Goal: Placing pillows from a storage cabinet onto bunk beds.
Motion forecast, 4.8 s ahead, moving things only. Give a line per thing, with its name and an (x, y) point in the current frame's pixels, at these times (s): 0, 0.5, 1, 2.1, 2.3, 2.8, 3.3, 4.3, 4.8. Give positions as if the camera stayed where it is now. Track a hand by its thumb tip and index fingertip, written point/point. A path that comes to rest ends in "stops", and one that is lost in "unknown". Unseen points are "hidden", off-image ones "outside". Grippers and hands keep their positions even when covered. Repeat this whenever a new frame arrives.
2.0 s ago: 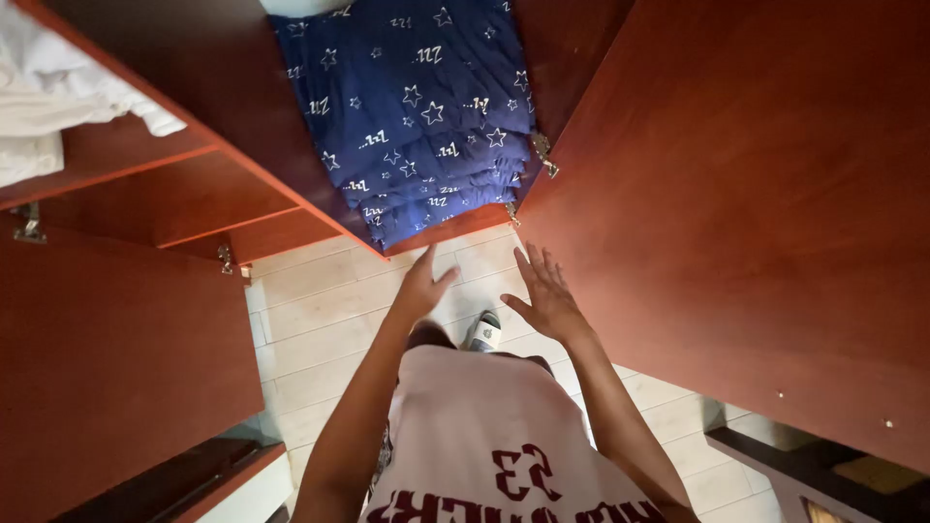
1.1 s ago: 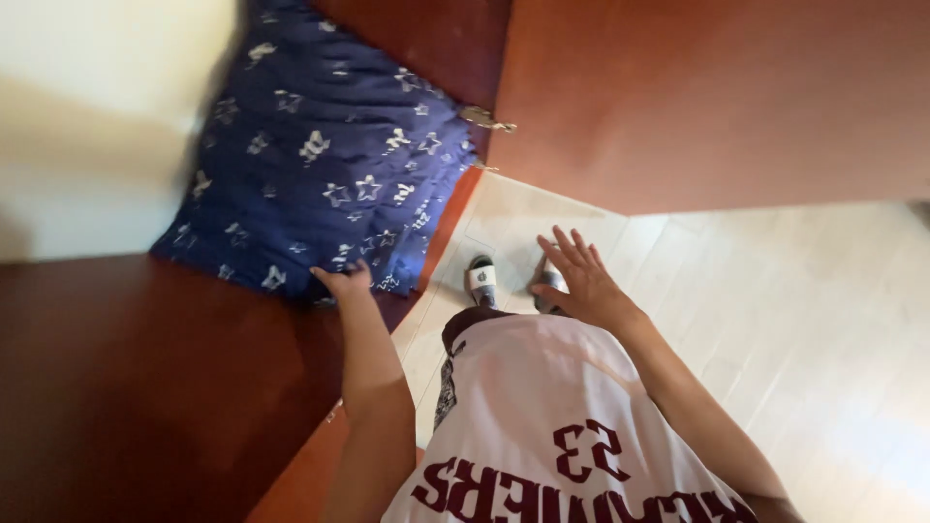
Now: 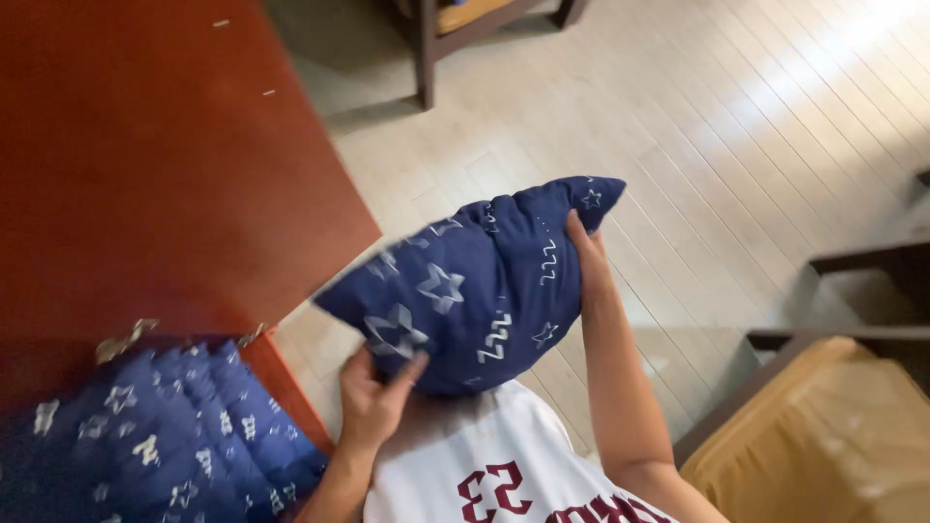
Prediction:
navy pillow with white stars and Zzz print: (472, 283) (900, 135) (909, 262) (780, 301) hidden outside hidden (708, 291) hidden
left hand: (421, 359)/(408, 334) (499, 239)/(488, 214) (560, 321)/(546, 300) (576, 273)/(574, 274) (494, 220)/(496, 232) (500, 241)/(491, 255) (514, 301)/(470, 235) (346, 175)/(397, 168) (491, 270)/(472, 224)
right hand: (573, 212)/(560, 204) (671, 311)/(673, 300) (532, 349)/(585, 305) (527, 343)/(583, 297) (544, 389)/(576, 351) (551, 336)/(545, 339) (635, 346)/(616, 360) (646, 316)/(649, 298) (560, 295)/(573, 286)

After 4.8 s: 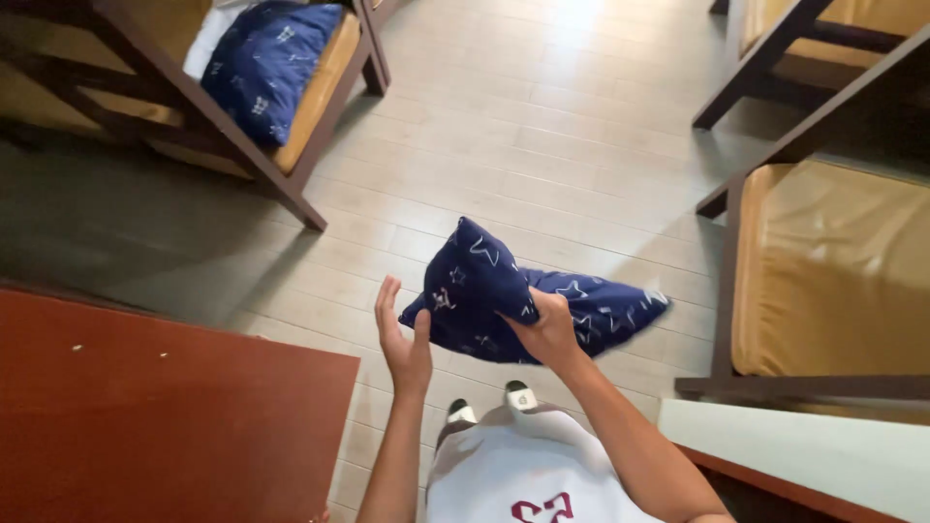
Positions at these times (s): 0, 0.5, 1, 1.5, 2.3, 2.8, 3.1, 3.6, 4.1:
navy pillow with white stars and Zzz print: (509, 302) (508, 358) (460, 334) (518, 350) (450, 258) (465, 167) (517, 78) (582, 1) outside
left hand: (428, 309)/(396, 280) (415, 314)/(415, 298) (358, 305)/(349, 297) (527, 358)/(501, 303) (375, 225)/(376, 219) (316, 168)/(329, 165) (387, 102)/(385, 98) (563, 6)/outside (501, 49)/(498, 66)
right hand: (495, 297)/(501, 284) (593, 330)/(631, 312) (596, 308)/(573, 305) (553, 334)/(547, 317) (602, 261)/(591, 261) (614, 125)/(610, 128) (538, 81)/(543, 75) (571, 23)/(577, 23) outside

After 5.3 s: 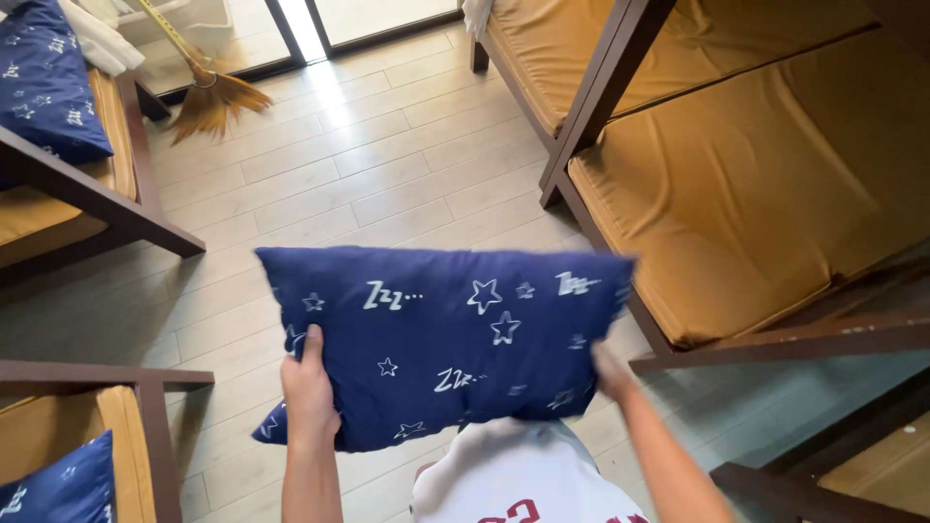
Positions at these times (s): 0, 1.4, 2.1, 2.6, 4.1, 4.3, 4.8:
navy pillow with white stars and Zzz print: (443, 341) (532, 46) outside outside hidden hidden hidden
left hand: (311, 327)/(325, 318) (402, 84)/(398, 85) outside (438, 19)/(417, 10) (550, 385)/(568, 429) (540, 427)/(561, 473) (526, 493)/outside
right hand: (593, 337)/(574, 338) (565, 72)/(559, 89) (635, 23)/(634, 35) (471, 67)/(466, 61) (514, 382)/(499, 421) (503, 420)/(489, 467) (478, 515)/outside

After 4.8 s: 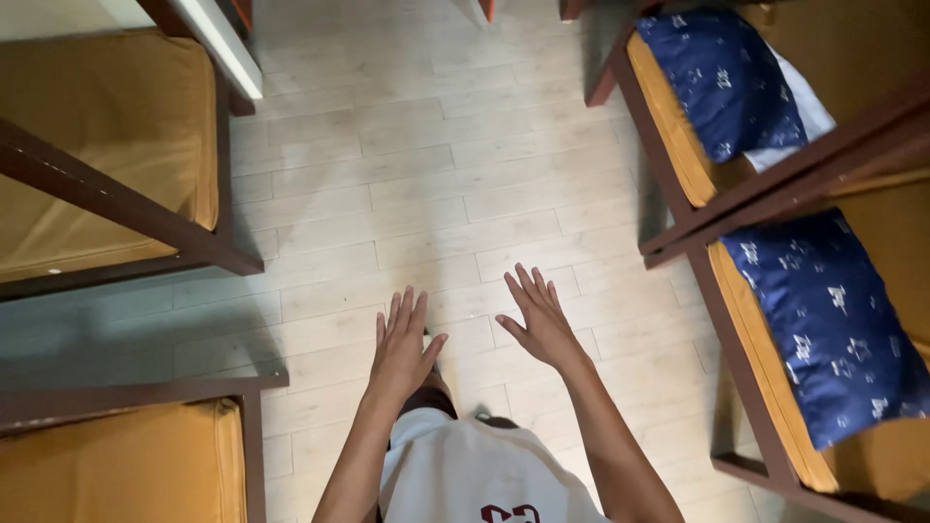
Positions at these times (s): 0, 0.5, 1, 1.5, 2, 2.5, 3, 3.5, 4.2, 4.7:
left hand: (445, 337)/(421, 294) (392, 269)/(369, 234) (390, 225)/(369, 190) (394, 178)/(375, 145) (393, 151)/(375, 119) (378, 119)/(363, 88) (365, 71)/(351, 42) (362, 19)/outside outside outside
right hand: (496, 318)/(508, 274) (448, 239)/(459, 201) (444, 209)/(455, 174) (424, 167)/(432, 131) (424, 135)/(432, 100) (413, 105)/(421, 70) (407, 66)/(417, 32) (387, 5)/outside outside outside

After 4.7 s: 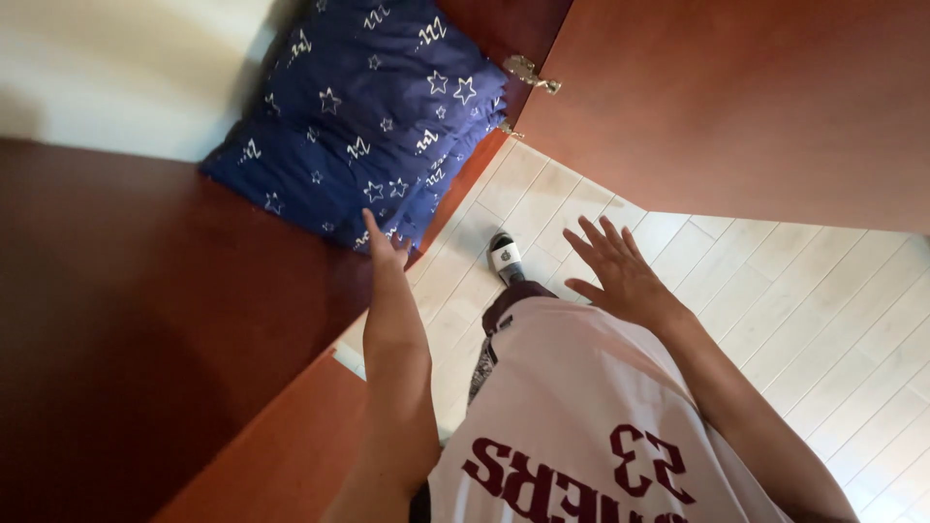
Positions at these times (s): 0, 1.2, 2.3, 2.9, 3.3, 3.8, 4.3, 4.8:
navy pillow with white stars and Zzz print: (349, 116) (317, 179) outside outside outside outside outside outside
left hand: (362, 211)/(385, 213) (421, 285)/(407, 315) outside outside (753, 435)/(730, 445) outside outside outside
right hand: (569, 284)/(570, 232) (590, 303)/(581, 272) outside outside outside outside outside outside

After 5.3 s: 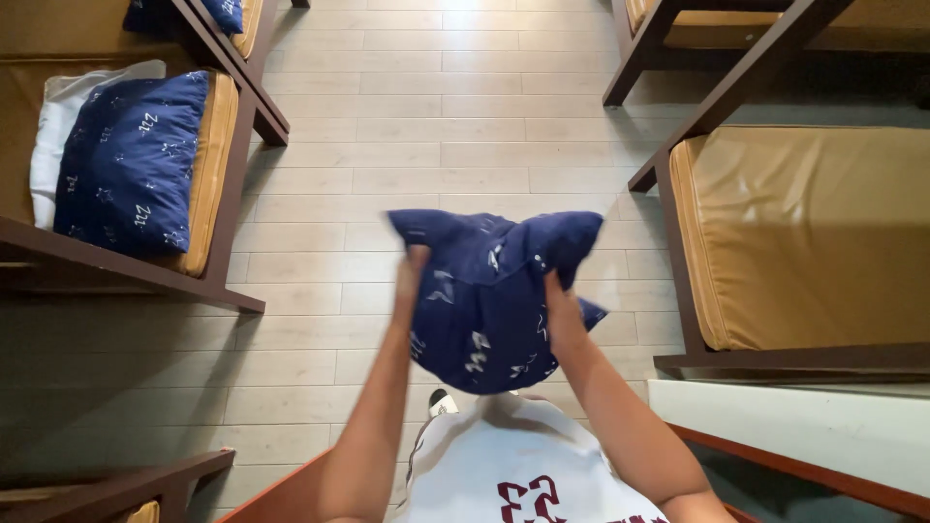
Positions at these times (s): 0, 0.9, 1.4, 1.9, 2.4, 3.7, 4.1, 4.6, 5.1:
navy pillow with white stars and Zzz print: (491, 298) (504, 315) (526, 285) (423, 225) (509, 263) (497, 258) (483, 270) (473, 299) (437, 299)
left hand: (411, 248)/(425, 240) (434, 267)/(422, 242) (405, 282)/(423, 281) (429, 238)/(451, 229) (449, 276)/(467, 251) (385, 230)/(402, 228) (369, 243)/(368, 230) (358, 267)/(376, 264) (282, 281)/(290, 275)
right hand: (561, 269)/(542, 270) (499, 268)/(506, 247) (515, 330)/(535, 312) (584, 247)/(577, 236) (509, 275)/(508, 236) (616, 223)/(626, 203) (632, 229)/(613, 228) (567, 252)/(564, 264) (591, 246)/(586, 274)

